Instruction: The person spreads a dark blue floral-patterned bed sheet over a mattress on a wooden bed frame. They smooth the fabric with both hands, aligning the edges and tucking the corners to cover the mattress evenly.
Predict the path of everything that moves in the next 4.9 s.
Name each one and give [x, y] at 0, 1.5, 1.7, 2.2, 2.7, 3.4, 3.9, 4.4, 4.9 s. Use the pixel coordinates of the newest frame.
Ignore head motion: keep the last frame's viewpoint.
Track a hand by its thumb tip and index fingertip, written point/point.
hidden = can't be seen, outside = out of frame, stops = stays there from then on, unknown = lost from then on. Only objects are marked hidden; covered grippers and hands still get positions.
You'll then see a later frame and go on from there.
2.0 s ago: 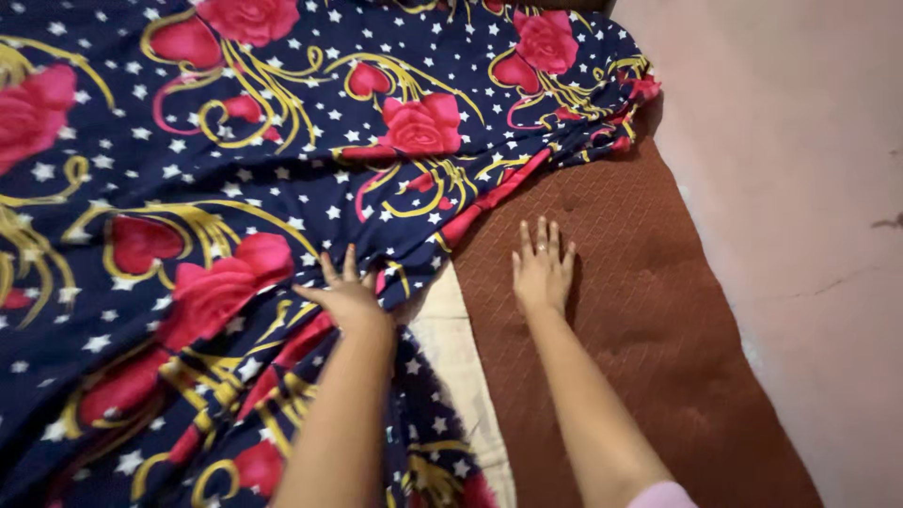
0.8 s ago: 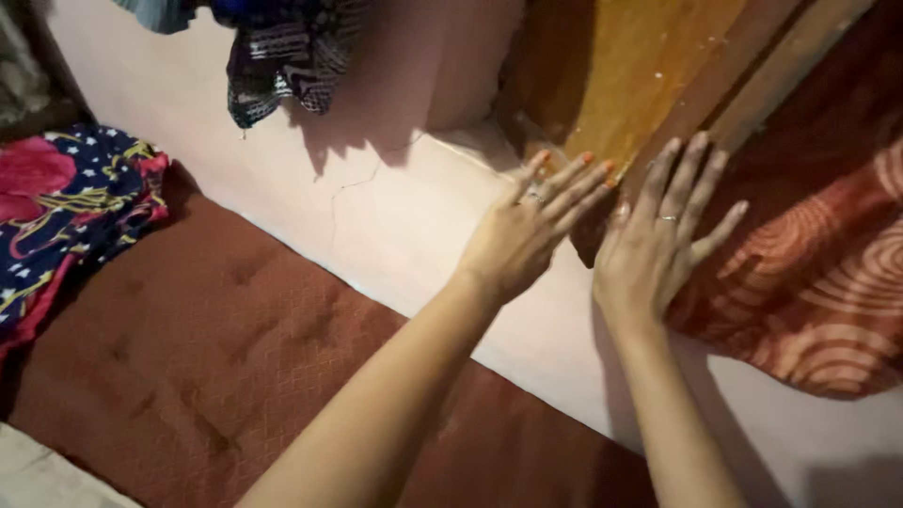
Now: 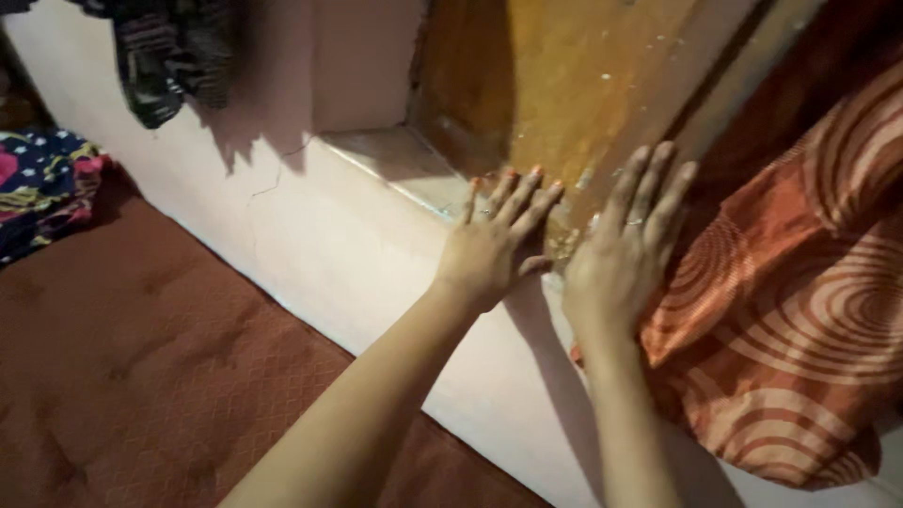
dark blue floral bed sheet: [42, 183] outside outside outside outside outside outside outside outside
left hand: [552, 267]/[555, 185] [60, 479]/[46, 482] [93, 466]/[103, 463] [142, 452]/[144, 446] [219, 491]/[189, 458] outside/[271, 506] [288, 456]/[283, 457] [288, 431]/[298, 422] [237, 394]/[210, 356]
right hand: [600, 217]/[647, 150] [97, 458]/[104, 419] [130, 411]/[145, 383] [221, 358]/[212, 342] [303, 362]/[293, 343] [370, 382]/[373, 374] [381, 365]/[394, 362] [318, 361]/[344, 338] [321, 350]/[347, 362]

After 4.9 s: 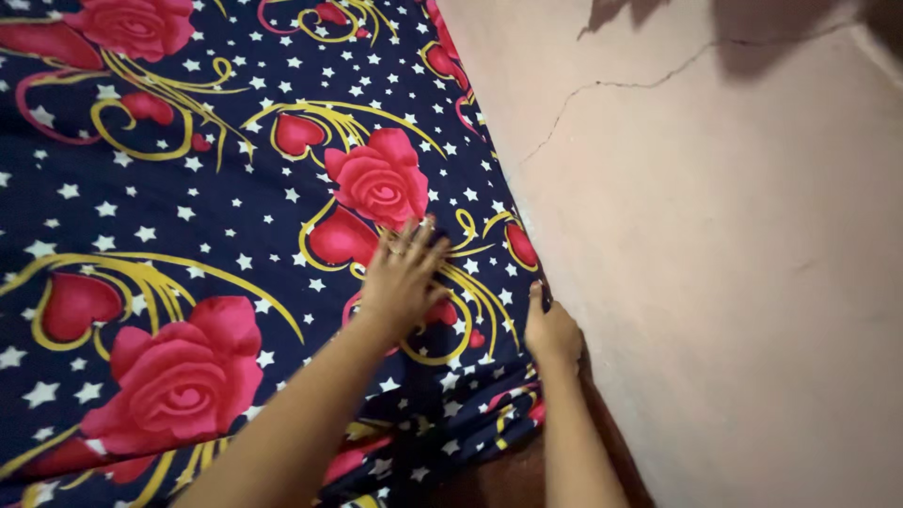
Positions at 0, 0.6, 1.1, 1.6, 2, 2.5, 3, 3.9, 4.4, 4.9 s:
dark blue floral bed sheet: [254, 247] [262, 257] [200, 249] [100, 206] [17, 230] outside [10, 268] [239, 243] [270, 232] [249, 225]
left hand: [451, 291]/[446, 235] [396, 278]/[370, 221] [299, 324]/[278, 267] [200, 328]/[193, 310] [136, 329]/[127, 322] [22, 425]/[22, 370] [111, 406]/[106, 407] [395, 236]/[383, 185] [396, 229]/[371, 179] [387, 223]/[370, 179]
right hand: [536, 287]/[547, 310] [467, 244]/[482, 206] [531, 255]/[560, 233] [277, 318]/[287, 305] [223, 324]/[225, 305] [120, 408]/[135, 382] [251, 392]/[274, 353] [428, 247]/[431, 201] [448, 227]/[451, 190] [417, 236]/[434, 198]

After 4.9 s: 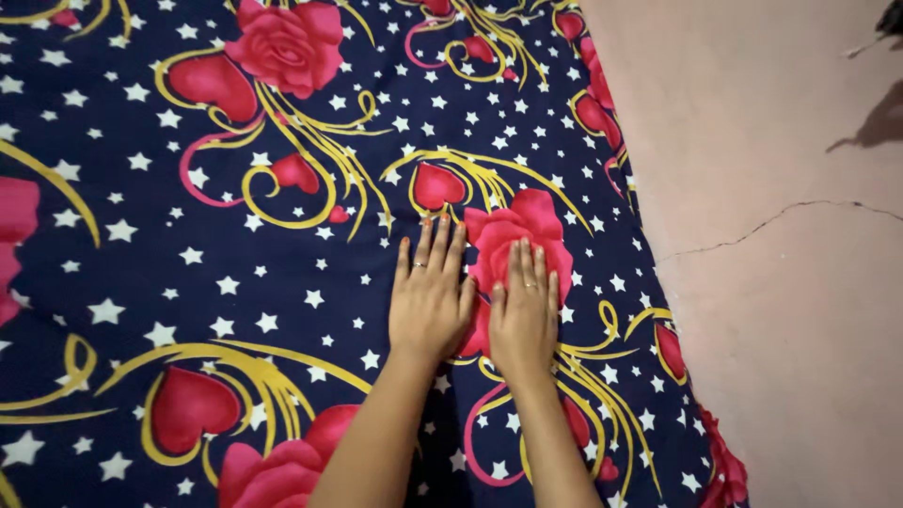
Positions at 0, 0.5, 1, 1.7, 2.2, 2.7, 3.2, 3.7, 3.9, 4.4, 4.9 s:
dark blue floral bed sheet: [325, 261] [314, 232] [237, 223] [139, 221] [180, 200] [219, 213] [256, 181] [291, 189] [299, 189] [292, 203] [300, 203]
left hand: [472, 274]/[456, 223] [450, 352]/[452, 272] [389, 373]/[363, 291] [315, 323]/[279, 243] [300, 304]/[294, 234] [362, 240]/[365, 190] [390, 198]/[371, 143] [406, 173]/[389, 123] [404, 179]/[389, 126] [456, 157]/[442, 108] [463, 159]/[451, 112]
right hand: [494, 283]/[516, 244] [512, 322]/[540, 279] [490, 299]/[495, 249] [436, 275]/[428, 219] [433, 251]/[433, 199] [465, 267]/[458, 232] [472, 226]/[481, 176] [484, 153]/[505, 120] [535, 158]/[571, 143] [523, 142]/[568, 176] [555, 161]/[577, 172]

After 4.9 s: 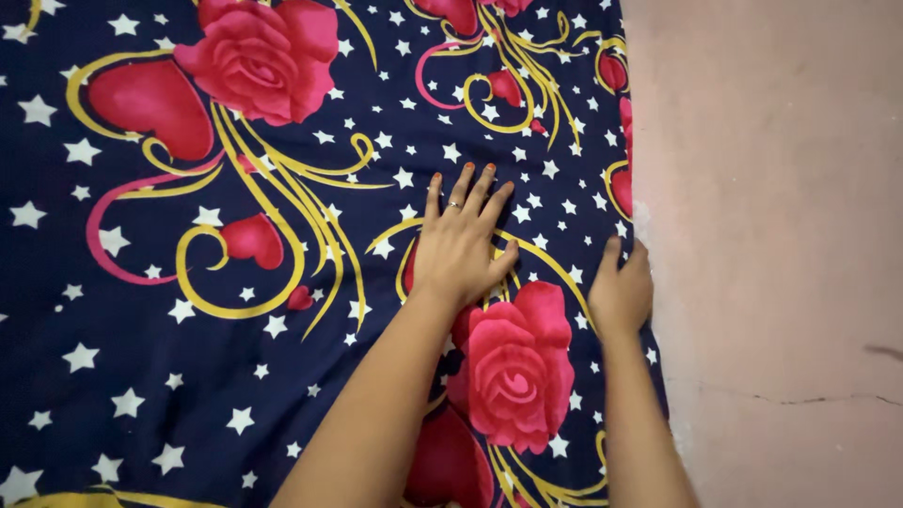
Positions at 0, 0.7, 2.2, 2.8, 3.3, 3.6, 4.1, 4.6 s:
dark blue floral bed sheet: [317, 261] [317, 257] [317, 224] [331, 202] [342, 219] [355, 240] [388, 210] [382, 184]
left hand: [514, 243]/[507, 183] [488, 244]/[465, 184] [496, 219]/[484, 155] [501, 243]/[490, 180] [500, 260]/[493, 197] [518, 238]/[509, 187] [541, 223]/[538, 162] [530, 229]/[530, 167]
right hand: [612, 237]/[631, 242] [579, 286]/[611, 270] [576, 184]/[618, 214] [566, 208]/[615, 189] [575, 211]/[621, 203] [582, 210]/[628, 201] [590, 240]/[627, 214] [582, 171]/[621, 200]

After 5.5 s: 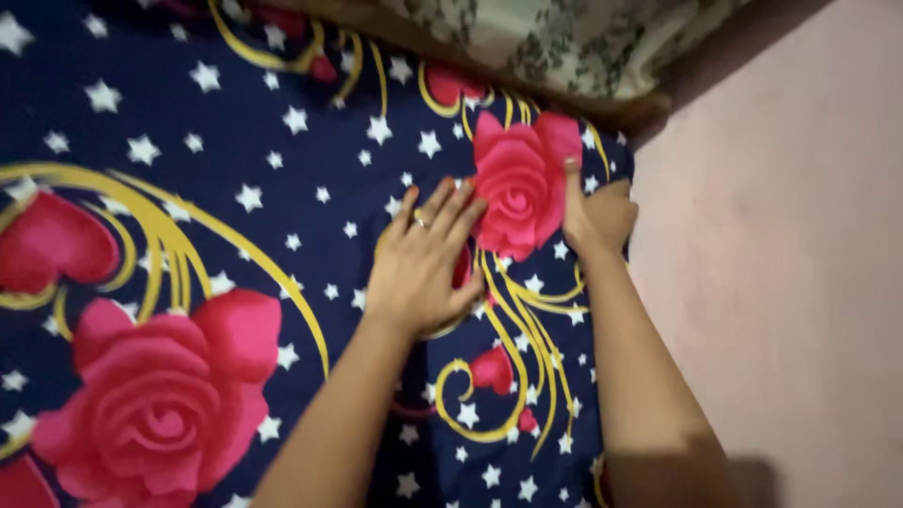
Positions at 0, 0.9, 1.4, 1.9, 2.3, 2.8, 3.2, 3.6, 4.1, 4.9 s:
dark blue floral bed sheet: [303, 275] [292, 249] [286, 278] [236, 442] stops
left hand: [482, 273]/[479, 197] [484, 265]/[478, 190] [491, 271]/[491, 195] outside/[371, 450] outside/[349, 507] outside/[346, 495] [422, 497]/[385, 428] outside outside outside
right hand: [568, 162]/[627, 181] [594, 139]/[630, 172] [485, 345]/[523, 304] outside/[536, 467] outside outside [519, 497]/[601, 449] outside outside outside

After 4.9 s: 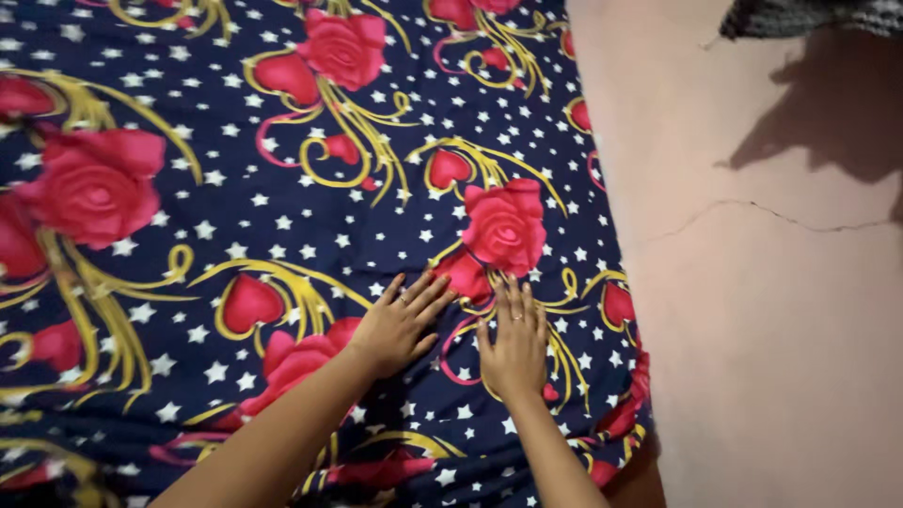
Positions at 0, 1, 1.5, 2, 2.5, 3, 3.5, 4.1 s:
dark blue floral bed sheet: [303, 254] [303, 254] [303, 254] [303, 254] [303, 254] [277, 239] [152, 248] [182, 241]
left hand: [435, 341]/[451, 291] [269, 310]/[258, 246] [255, 318]/[240, 253] [286, 297]/[276, 239] [411, 409]/[411, 346] [374, 503]/[392, 419] [153, 496]/[188, 443] [313, 498]/[309, 473]
right hand: [480, 322]/[502, 281] [377, 279]/[394, 237] [381, 281]/[388, 234] [429, 309]/[458, 274] [474, 411]/[505, 371] [438, 426]/[492, 386] [365, 394]/[359, 379] [560, 407]/[554, 382]

